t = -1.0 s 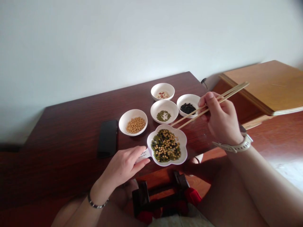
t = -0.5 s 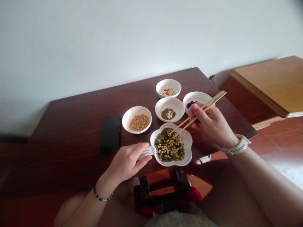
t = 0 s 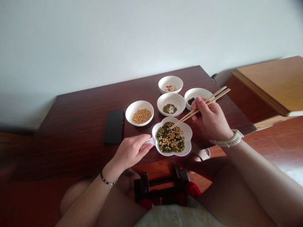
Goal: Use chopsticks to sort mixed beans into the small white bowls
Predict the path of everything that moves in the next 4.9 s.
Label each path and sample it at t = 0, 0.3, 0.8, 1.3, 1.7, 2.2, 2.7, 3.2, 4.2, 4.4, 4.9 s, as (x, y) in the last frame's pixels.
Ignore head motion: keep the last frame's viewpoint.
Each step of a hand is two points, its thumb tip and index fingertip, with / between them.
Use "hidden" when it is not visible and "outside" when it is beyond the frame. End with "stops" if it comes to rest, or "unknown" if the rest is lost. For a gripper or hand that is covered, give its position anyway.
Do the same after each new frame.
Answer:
flower-shaped handled bowl of mixed beans: (172, 137) (171, 136) (172, 136) (172, 136) (172, 137) (171, 142) (174, 145) (174, 144) (174, 141) (172, 145) (158, 146)
pair of wooden chopsticks: (200, 108) (197, 111) (194, 111) (195, 111) (199, 110) (200, 109) (201, 109) (202, 109) (206, 107) (197, 100) (172, 95)
left hand: (149, 143)/(152, 141) (149, 145)/(153, 142) (150, 144)/(153, 143) (151, 145)/(151, 144) (159, 145)/(153, 150) (160, 147)/(150, 155) (161, 149)/(150, 157) (160, 148)/(150, 156) (154, 145)/(149, 153) (152, 148)/(147, 155) (141, 150)/(136, 158)
right hand: (196, 95)/(194, 111) (193, 98)/(192, 113) (190, 100)/(188, 113) (193, 99)/(190, 112) (196, 96)/(193, 110) (199, 93)/(198, 108) (199, 92)/(202, 105) (202, 91)/(203, 107) (207, 87)/(206, 103) (198, 80)/(198, 98) (171, 78)/(169, 94)

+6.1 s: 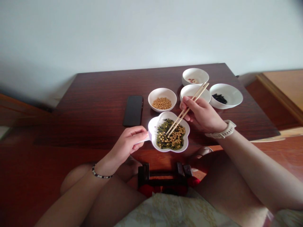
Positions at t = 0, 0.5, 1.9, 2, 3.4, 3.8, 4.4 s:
flower-shaped handled bowl of mixed beans: (169, 132) (177, 131) (202, 129) stops
pair of wooden chopsticks: (187, 110) (205, 101) (238, 108) (235, 109) (287, 90) (248, 103) (237, 106)
left hand: (150, 134)/(145, 141) (157, 132)/(151, 140) (183, 128)/(175, 136) stops
right hand: (180, 95)/(183, 110) (202, 81)/(204, 98) (240, 91)/(228, 109) (237, 92)/(226, 109) (292, 73)/(282, 87) (252, 84)/(238, 103) (237, 91)/(225, 108)

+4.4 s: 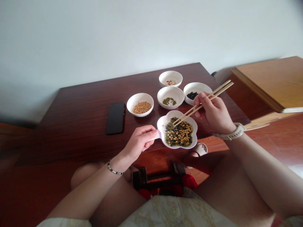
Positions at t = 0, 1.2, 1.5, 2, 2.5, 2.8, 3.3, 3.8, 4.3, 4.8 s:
flower-shaped handled bowl of mixed beans: (177, 130) (177, 131) (175, 133) (167, 131) (171, 130) (176, 131) (177, 132) (176, 131) (181, 130) (183, 130)
pair of wooden chopsticks: (203, 103) (205, 100) (197, 87) (180, 84) (191, 103) (198, 104) (197, 104) (219, 92) (247, 84) (215, 97)
left hand: (161, 131)/(155, 140) (161, 132)/(155, 141) (158, 134)/(151, 143) (152, 133)/(147, 142) (155, 133)/(149, 141) (159, 133)/(153, 141) (160, 133)/(153, 142) (160, 133)/(154, 141) (164, 132)/(158, 139) (167, 131)/(161, 138)
right hand: (198, 91)/(196, 106) (201, 85)/(200, 102) (198, 65)/(196, 86) (180, 66)/(178, 82) (185, 90)/(187, 103) (194, 91)/(192, 106) (192, 91)/(191, 105) (217, 73)/(216, 91) (252, 72)/(246, 82) (210, 81)/(207, 99)

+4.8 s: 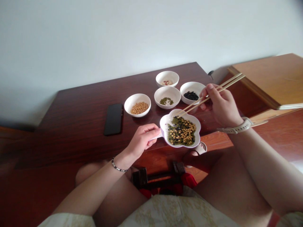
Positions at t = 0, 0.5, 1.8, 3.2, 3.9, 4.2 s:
pair of wooden chopsticks: (211, 96) (208, 96) (246, 82) (215, 96) (212, 97) (216, 96)
right hand: (205, 80)/(203, 98) (202, 85)/(199, 100) (253, 63)/(236, 81) (205, 86)/(203, 101) (203, 87)/(200, 103) (207, 84)/(202, 102)

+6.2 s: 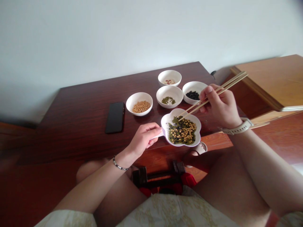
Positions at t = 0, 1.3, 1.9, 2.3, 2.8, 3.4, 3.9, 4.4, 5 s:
pair of wooden chopsticks: (212, 96) (239, 83) (234, 85) (213, 95) (215, 94) (215, 94) (248, 80) (231, 87) (215, 95)
right hand: (205, 84)/(201, 101) (240, 64)/(228, 87) (235, 66)/(224, 88) (204, 85)/(202, 100) (205, 85)/(202, 101) (208, 82)/(204, 99) (253, 64)/(242, 79) (224, 72)/(219, 93) (203, 87)/(203, 103)

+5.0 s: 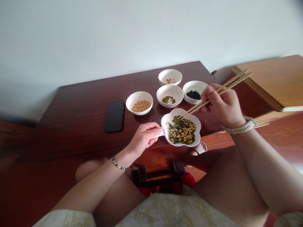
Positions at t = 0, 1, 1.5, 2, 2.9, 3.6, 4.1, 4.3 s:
pair of wooden chopsticks: (216, 95) (248, 80) (243, 83) (225, 92) (229, 89) (245, 80) (217, 92) (215, 94)
right hand: (204, 86)/(203, 102) (252, 66)/(242, 80) (251, 62)/(232, 87) (213, 84)/(208, 100) (222, 77)/(216, 96) (249, 61)/(235, 86) (207, 84)/(205, 99) (205, 85)/(203, 101)

